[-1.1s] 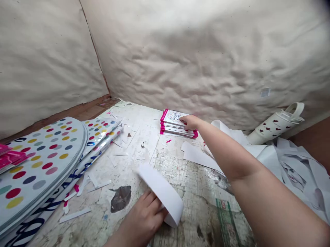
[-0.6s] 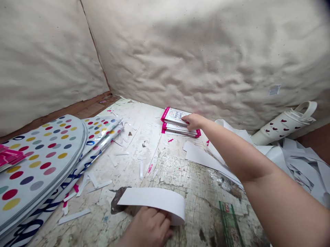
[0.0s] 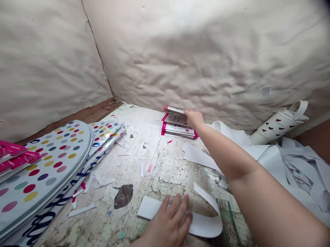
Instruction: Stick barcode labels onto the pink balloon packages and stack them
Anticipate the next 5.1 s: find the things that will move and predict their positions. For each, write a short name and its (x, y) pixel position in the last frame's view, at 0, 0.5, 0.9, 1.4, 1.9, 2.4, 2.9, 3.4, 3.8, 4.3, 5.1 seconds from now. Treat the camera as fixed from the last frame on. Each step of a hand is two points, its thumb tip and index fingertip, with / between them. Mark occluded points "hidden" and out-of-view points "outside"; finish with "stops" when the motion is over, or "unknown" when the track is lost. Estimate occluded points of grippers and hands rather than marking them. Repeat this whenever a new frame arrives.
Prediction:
bunch of pink balloon packages: (176, 111) (224, 221) outside outside outside (196, 222) stops
white paper band: (196, 224) (208, 209) (216, 198) stops
white barcode label strip: (230, 136) (230, 136) (230, 136) (230, 136) (230, 136) (230, 136) (230, 136) (239, 144) (245, 149) (232, 140) (241, 154)
left hand: (189, 239)/(194, 214) (204, 219)/(204, 191) outside outside/(222, 230) (172, 246)/(171, 211) (155, 240)/(158, 208) (195, 199)/(193, 182) (278, 171)/(270, 168) (270, 162)/(265, 165) (235, 133)/(230, 139) (165, 217)/(159, 205)
right hand: (189, 118)/(184, 114) (294, 242)/(294, 220) outside outside outside/(266, 241) (204, 211)/(203, 196) (244, 170)/(255, 154) (277, 182)/(275, 166) (283, 180)/(282, 178) (290, 219)/(304, 196) (247, 210)/(232, 177)

